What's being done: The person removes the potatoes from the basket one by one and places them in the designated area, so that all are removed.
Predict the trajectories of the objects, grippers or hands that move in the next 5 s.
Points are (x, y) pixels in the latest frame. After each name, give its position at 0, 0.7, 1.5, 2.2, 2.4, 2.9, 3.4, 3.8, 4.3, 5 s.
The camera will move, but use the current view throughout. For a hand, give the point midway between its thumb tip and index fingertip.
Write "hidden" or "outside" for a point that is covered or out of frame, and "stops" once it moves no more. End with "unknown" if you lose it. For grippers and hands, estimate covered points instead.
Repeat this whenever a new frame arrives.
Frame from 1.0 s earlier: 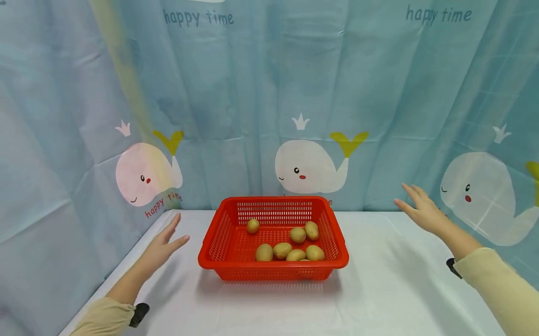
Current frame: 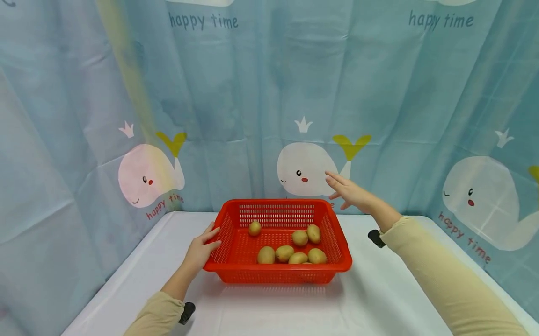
small round potato: (255, 229) (255, 229) (255, 229) (255, 229) (255, 229) (255, 229) (260, 227) (271, 213) (289, 203) (308, 207)
right hand: (322, 176) (288, 205) (266, 212) (251, 224) (250, 226) (250, 229) (255, 225) (265, 212) (284, 201) (301, 203)

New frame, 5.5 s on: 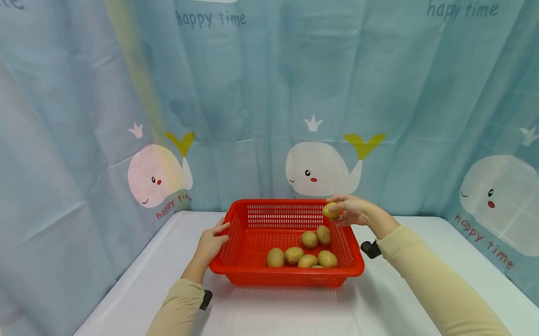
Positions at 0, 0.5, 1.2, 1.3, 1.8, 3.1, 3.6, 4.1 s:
small round potato: (331, 211) (342, 208) (354, 206) (355, 206) (362, 207) (364, 231) stops
right hand: (323, 207) (336, 204) (351, 201) (353, 201) (360, 203) (364, 231) stops

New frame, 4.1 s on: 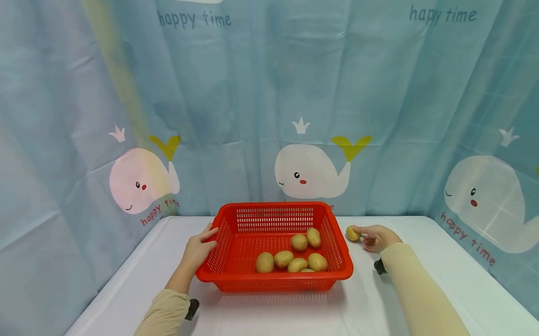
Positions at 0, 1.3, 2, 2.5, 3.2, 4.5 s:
right hand: (357, 234) (355, 214) (335, 200) (309, 207) (279, 220) (273, 253)

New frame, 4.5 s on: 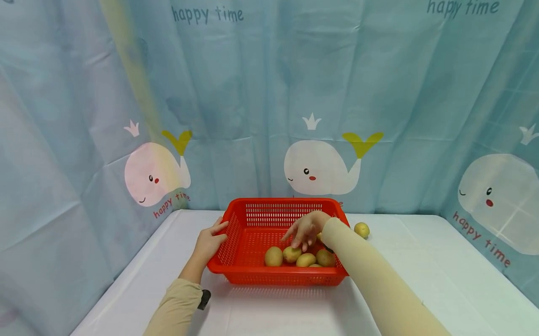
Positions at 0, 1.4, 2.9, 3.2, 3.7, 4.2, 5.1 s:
oval yellow potato: (291, 254) (291, 248) (320, 212) (326, 212) (332, 216) (338, 216) (355, 213)
right hand: (282, 248) (282, 247) (315, 210) (321, 211) (327, 215) (334, 214) (350, 208)

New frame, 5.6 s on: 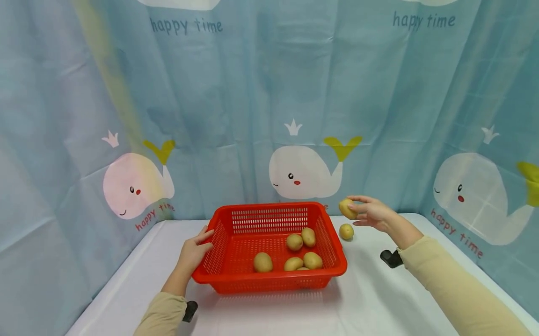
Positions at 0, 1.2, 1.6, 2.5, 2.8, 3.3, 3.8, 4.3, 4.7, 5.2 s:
oval yellow potato: (348, 208) (367, 211) (372, 215) (374, 226) (372, 230) stops
right hand: (343, 204) (367, 208) (371, 212) (373, 226) (373, 229) (372, 230) (375, 232) (379, 231) (384, 231) (380, 219)

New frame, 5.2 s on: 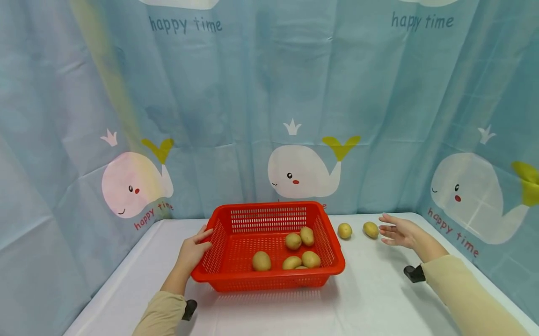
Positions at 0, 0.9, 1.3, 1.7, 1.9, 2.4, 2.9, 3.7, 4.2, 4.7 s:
right hand: (378, 218) (361, 206) (347, 201) (329, 204) (321, 208) (296, 216) (278, 227) (257, 246) (253, 260) (253, 263)

